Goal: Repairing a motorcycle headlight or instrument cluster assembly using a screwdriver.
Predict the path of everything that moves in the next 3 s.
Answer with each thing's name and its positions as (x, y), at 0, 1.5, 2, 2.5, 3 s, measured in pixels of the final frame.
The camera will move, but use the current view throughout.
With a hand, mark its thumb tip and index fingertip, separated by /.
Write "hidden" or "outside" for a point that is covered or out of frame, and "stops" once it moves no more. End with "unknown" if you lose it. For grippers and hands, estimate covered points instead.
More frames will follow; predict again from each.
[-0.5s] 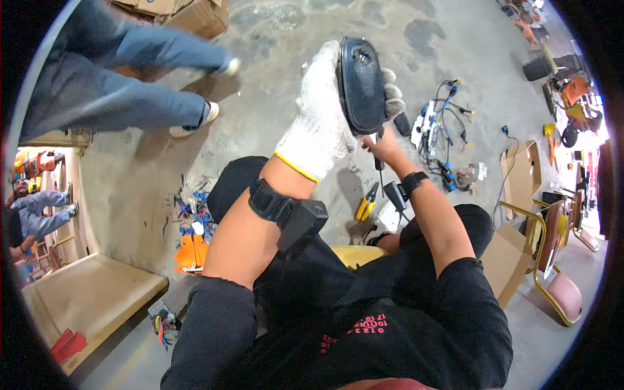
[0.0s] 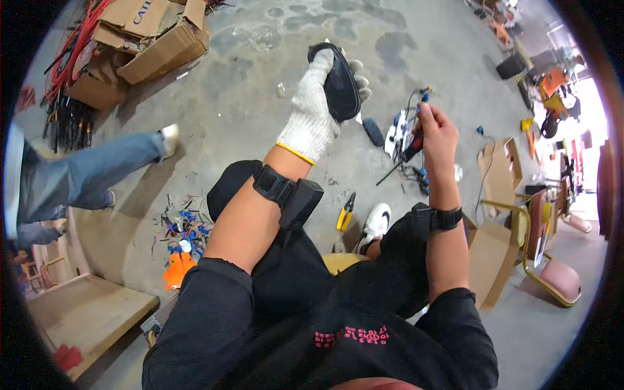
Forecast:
black oval headlight housing: (337, 82) (355, 94) (356, 97) (359, 98) (366, 98)
red and black screwdriver: (408, 154) (378, 153) (377, 154) (381, 162) (382, 155)
left hand: (325, 54)/(342, 57) (360, 79)/(364, 80) (361, 81)/(367, 80) (358, 84)/(370, 82) (377, 92)/(376, 74)
right hand: (422, 106)/(415, 109) (371, 124)/(371, 120) (377, 124)/(375, 122) (372, 127)/(368, 125) (375, 139)/(373, 133)

